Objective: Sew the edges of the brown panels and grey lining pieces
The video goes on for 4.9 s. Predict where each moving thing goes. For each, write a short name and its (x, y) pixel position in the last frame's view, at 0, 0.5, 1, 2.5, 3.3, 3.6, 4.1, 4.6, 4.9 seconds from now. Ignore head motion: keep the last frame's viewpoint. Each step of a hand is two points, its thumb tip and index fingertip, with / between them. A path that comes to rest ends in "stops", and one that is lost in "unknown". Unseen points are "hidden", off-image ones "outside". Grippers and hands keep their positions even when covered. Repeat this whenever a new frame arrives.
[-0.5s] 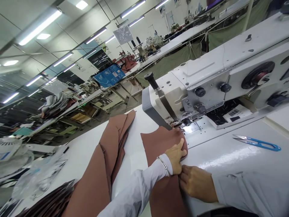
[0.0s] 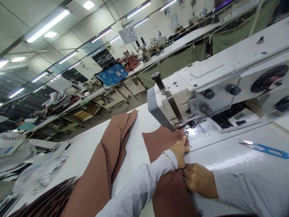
brown panel with grey lining: (171, 187) (175, 181) (176, 174) (181, 173) (185, 178) (183, 171) (186, 171) (184, 164) (185, 161)
left hand: (182, 164)/(190, 152) (183, 154)/(188, 145) (181, 152)/(187, 140) (184, 149)/(185, 152) (188, 150)/(188, 139) (186, 143)/(187, 139) (186, 148)/(189, 144) (183, 141)/(187, 137) (185, 148)/(190, 143)
right hand: (185, 179)/(185, 183) (187, 166)/(188, 170) (185, 158)/(188, 162) (188, 166)/(183, 160) (193, 172)/(188, 161) (194, 175)/(189, 164) (193, 174)/(188, 163) (193, 176)/(186, 168) (191, 174)/(185, 167)

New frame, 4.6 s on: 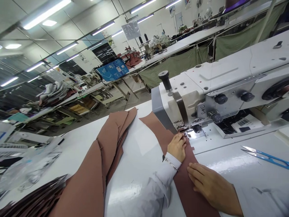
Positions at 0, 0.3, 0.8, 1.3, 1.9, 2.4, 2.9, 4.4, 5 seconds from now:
brown panel with grey lining: (184, 169) (186, 166) (187, 167) (175, 145) (190, 185) (183, 169) (182, 163) (182, 164) (186, 167)
small black label: hidden hidden hidden hidden (212, 148) (185, 140) (187, 139) (186, 137) (186, 137)
left hand: (184, 145)/(188, 140) (187, 152)/(191, 147) (185, 146)/(189, 143) (228, 121)/(229, 119) (207, 147)/(213, 146) (180, 147)/(182, 143) (184, 142)/(188, 142) (186, 141)/(189, 140) (185, 147)/(189, 140)
right hand: (194, 182)/(187, 173) (191, 180)/(185, 172) (188, 174)/(184, 166) (191, 179)/(196, 183) (191, 176)/(186, 172) (187, 176)/(183, 166) (187, 177)/(183, 166) (188, 170)/(184, 165) (194, 175)/(189, 157)

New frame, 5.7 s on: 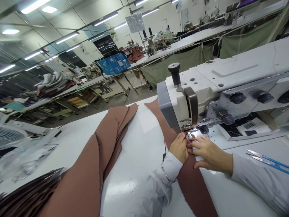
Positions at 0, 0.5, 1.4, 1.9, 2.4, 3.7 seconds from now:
brown panel with grey lining: (188, 165) (184, 161) (180, 148) (152, 177) outside outside
blue thread snips: (270, 161) (270, 161) (270, 161) (270, 161) hidden (186, 150)
small black label: (187, 136) hidden hidden (163, 200) hidden hidden
left hand: (187, 146)/(190, 138) (184, 141)/(188, 135) (178, 136)/(176, 126) outside/(158, 196) outside/(167, 192) (158, 166)/(160, 154)
right hand: (194, 168)/(189, 153) (192, 169)/(188, 162) (199, 161)/(191, 155) unknown

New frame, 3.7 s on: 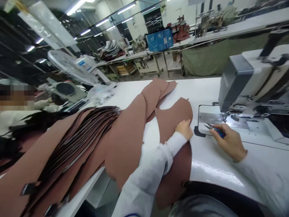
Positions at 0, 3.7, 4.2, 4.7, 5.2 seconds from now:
brown panel with grey lining: (177, 158) (175, 143) (189, 135) (193, 139) (197, 145)
blue thread snips: (216, 130) outside stops
right hand: (211, 131)/(213, 129) (190, 166)/(182, 145) (206, 172)/(200, 166) unknown

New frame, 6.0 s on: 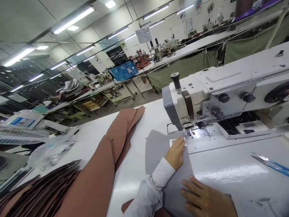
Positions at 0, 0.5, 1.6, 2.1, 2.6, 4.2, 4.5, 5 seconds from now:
brown panel with grey lining: (176, 184) (175, 181) (188, 181) (188, 178) (187, 174) (160, 191) (153, 207) (153, 206)
blue thread snips: (272, 164) (272, 164) (272, 164) (272, 164) (272, 164) (244, 160) (181, 166) (161, 164)
white barcode label: (175, 143) (175, 141) hidden hidden (179, 133) (168, 141) hidden hidden
left hand: (182, 150)/(187, 142) (183, 150)/(188, 142) (190, 149)/(194, 144) (189, 146)/(193, 141) (187, 142)/(192, 137) (172, 164)/(173, 154) (157, 183)/(159, 164) (159, 185)/(162, 167)
right hand: (188, 209)/(185, 205) (188, 207)/(185, 204) (198, 155)/(193, 158) (197, 152)/(192, 155) (197, 158)/(191, 159) (240, 164)/(240, 156) (179, 176)/(174, 169) (159, 167)/(160, 166)

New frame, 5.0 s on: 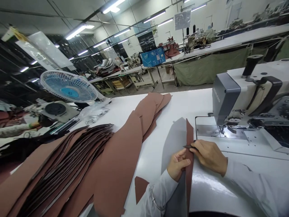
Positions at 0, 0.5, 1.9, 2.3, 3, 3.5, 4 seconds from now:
brown panel with grey lining: (184, 178) (185, 177) (163, 151) (178, 161) (200, 166) (201, 168) (203, 169)
blue thread snips: (192, 147) (194, 148) hidden outside stops
left hand: (193, 162)/(193, 150) (194, 163)/(194, 150) (148, 131)/(148, 123) (190, 139)/(192, 129) (213, 146)/(218, 135) unknown

